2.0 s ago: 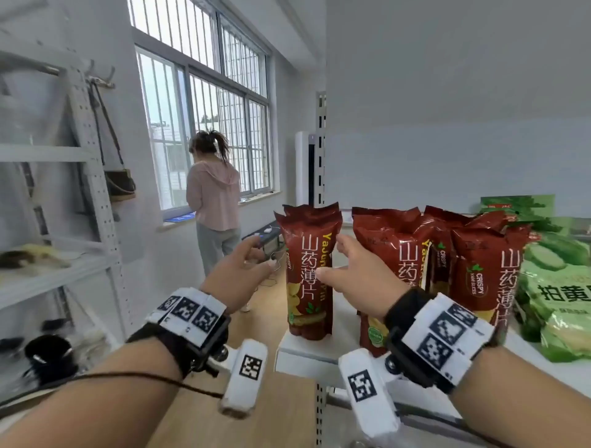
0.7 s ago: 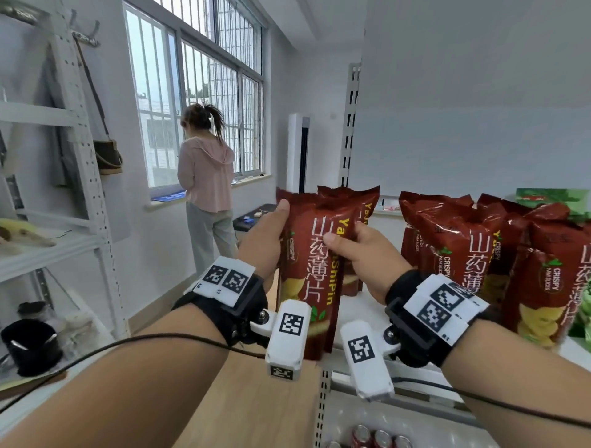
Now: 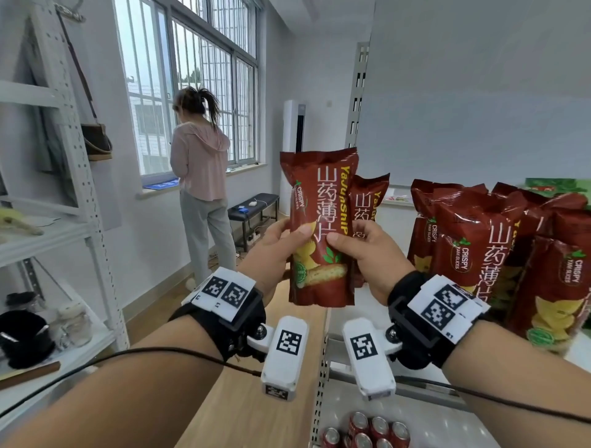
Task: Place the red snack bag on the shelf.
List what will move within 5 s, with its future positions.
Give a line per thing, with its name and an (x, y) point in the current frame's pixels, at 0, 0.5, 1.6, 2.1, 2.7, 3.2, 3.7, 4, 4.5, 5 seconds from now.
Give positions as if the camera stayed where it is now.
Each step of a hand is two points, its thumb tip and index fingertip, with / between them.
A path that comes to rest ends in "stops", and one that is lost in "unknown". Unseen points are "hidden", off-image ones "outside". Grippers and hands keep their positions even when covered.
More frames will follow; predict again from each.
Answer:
red yam chips bag: (321, 228) (292, 225) (305, 220) (329, 248) (342, 261) (354, 263) (345, 259) (323, 250) (293, 241) (316, 219)
red yam chips bag: (368, 208) (368, 208) (368, 208) (368, 208) (368, 208) (368, 208) (368, 208) (368, 208) (349, 223) (355, 234)
left hand: (315, 231)/(306, 221) (276, 215)/(262, 218) (304, 255)/(304, 228) (325, 229)/(325, 209) (311, 201)/(326, 197) (278, 186)/(326, 196) (335, 270)/(329, 238) (322, 257)/(312, 232) (295, 249)/(286, 227) (330, 229)/(321, 211)
right hand: (326, 231)/(339, 225) (301, 277)/(313, 230) (307, 247)/(320, 223) (325, 236)/(338, 200) (377, 191)/(358, 201) (334, 239)/(349, 208) (348, 245)/(350, 215) (357, 232)/(378, 214) (338, 224)/(369, 211) (350, 232)/(371, 219)

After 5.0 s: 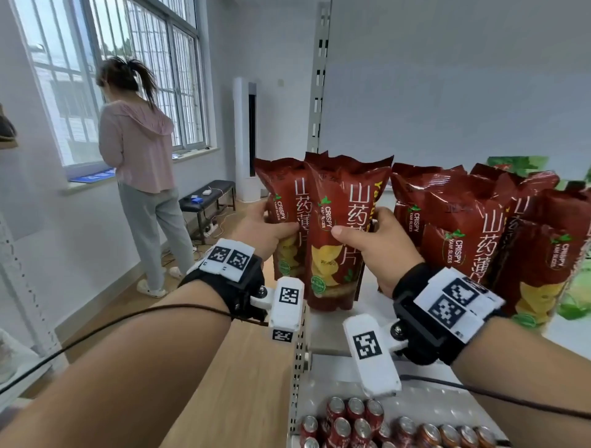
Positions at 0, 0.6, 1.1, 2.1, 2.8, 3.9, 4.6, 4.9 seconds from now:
red yam chips bag: (287, 214) (342, 208) stops
red yam chips bag: (339, 233) (373, 251) (386, 280) (304, 273) (242, 274) (261, 249) (328, 263) (342, 272)
left hand: (304, 225)/(291, 203) (288, 183)/(300, 193) (287, 181)/(302, 192) (280, 242)/(261, 219) (207, 230)/(223, 238) (260, 248)/(274, 240) (303, 233)/(306, 209) (297, 191)/(311, 191)
right hand: (328, 228)/(349, 210) (328, 241)/(352, 213) (351, 177)/(338, 187) (280, 247)/(287, 232) (254, 300)/(257, 224) (269, 237)/(283, 219) (330, 189)/(338, 174) (354, 193)/(357, 193)

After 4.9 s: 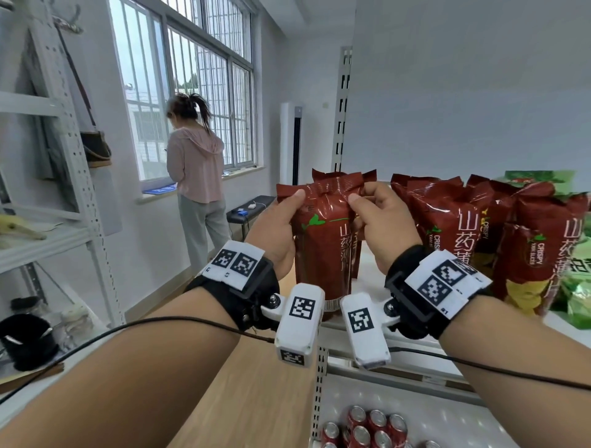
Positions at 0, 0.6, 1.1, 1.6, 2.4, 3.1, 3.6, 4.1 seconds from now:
red yam chips bag: (323, 245) (354, 248) (344, 246) (346, 245) (363, 229) stops
red yam chips bag: (448, 228) (448, 228) (448, 228) (448, 228) (441, 263) (447, 277) (436, 248) (458, 246)
left hand: (303, 192)/(317, 194) (301, 182)/(327, 186) (352, 252)/(328, 222) (358, 242)/(316, 210) (467, 234)/(429, 216) (447, 237)/(434, 223) (433, 247)/(409, 231) (438, 253)/(383, 240)
right hand: (347, 195)/(347, 194) (321, 232)/(344, 192) (345, 223)/(353, 202) (381, 224)/(387, 208) (464, 233)/(463, 212) (450, 267)/(443, 246) (457, 283)/(451, 253) (516, 331)/(476, 231)

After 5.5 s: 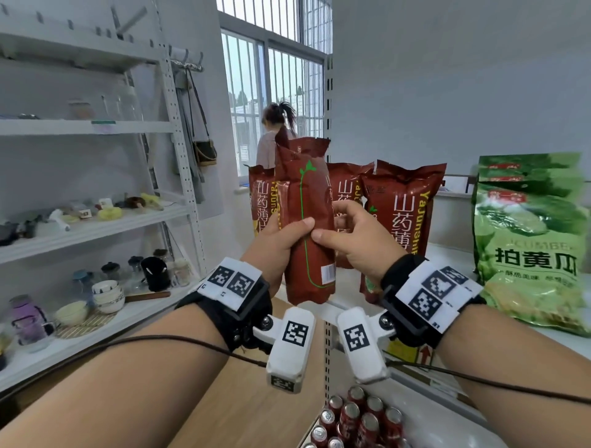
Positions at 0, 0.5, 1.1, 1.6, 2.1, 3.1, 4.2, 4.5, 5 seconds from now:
red yam chips bag: (306, 222) (300, 223) (272, 220) (254, 218) (271, 225) (290, 215) (314, 200) (290, 189) (290, 189)
red yam chips bag: (347, 192) (347, 192) (347, 192) (347, 192) (347, 192) (351, 208) (362, 225) (346, 222) (320, 223)
left hand: (314, 222)/(312, 209) (298, 190)/(303, 180) (268, 172)/(292, 177) (259, 171)/(289, 177) (301, 244)/(302, 218) (318, 232)/(309, 212) (340, 219)/(324, 199) (314, 181)/(319, 188) (318, 182)/(324, 183)
right hand: (311, 228)/(321, 206) (305, 206)/(317, 185) (326, 168)/(316, 170) (275, 213)/(305, 194) (313, 234)/(309, 209) (338, 214)/(376, 203) (351, 222)/(386, 210) (335, 224)/(364, 208) (343, 178)/(334, 178)

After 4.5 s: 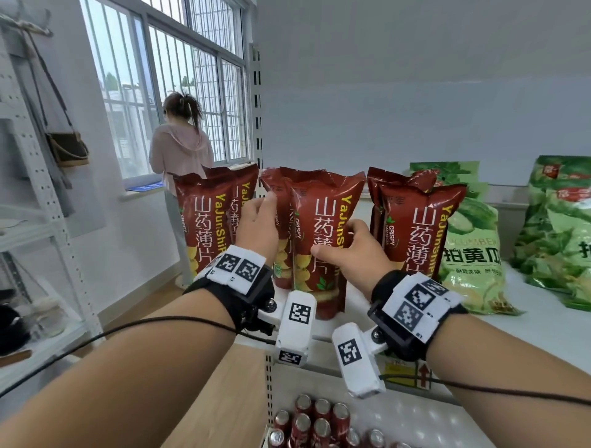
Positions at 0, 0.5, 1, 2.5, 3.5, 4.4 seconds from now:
red yam chips bag: (323, 242) (297, 254) (281, 260) (86, 211) (4, 215) (209, 240)
left hand: (275, 193)/(273, 200) (290, 197)/(291, 196) (283, 221)/(275, 204) (96, 203)/(141, 216) (68, 226)/(107, 225) (209, 221)/(211, 199)
right hand: (308, 245)/(333, 222) (320, 191)/(310, 191) (295, 225)/(294, 216) (181, 232)/(173, 197) (116, 211)/(124, 221) (230, 246)/(241, 210)

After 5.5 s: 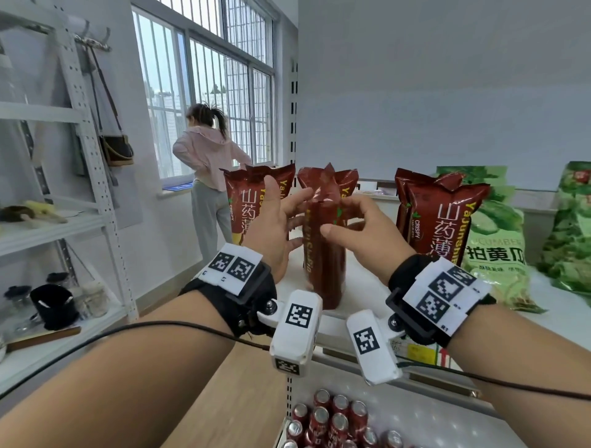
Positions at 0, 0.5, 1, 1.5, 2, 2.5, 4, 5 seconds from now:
red yam chips bag: (325, 240) (336, 230) (320, 235) (330, 223) stops
red yam chips bag: (443, 224) (443, 224) (443, 224) (477, 244) (505, 256) (567, 269) outside outside
left hand: (267, 175)/(315, 189) (288, 194)/(310, 212) (293, 204)/(311, 223) (379, 209)/(384, 214) (416, 204)/(402, 189) (413, 187)/(422, 193) (531, 193)/(514, 212) (588, 215)/(582, 234)
right hand: (319, 224)/(334, 202) (333, 223)/(345, 196) (331, 221)/(345, 196) (459, 195)/(490, 177) (442, 206)/(445, 201) (460, 225)/(462, 210) (548, 263)/(586, 210) outside

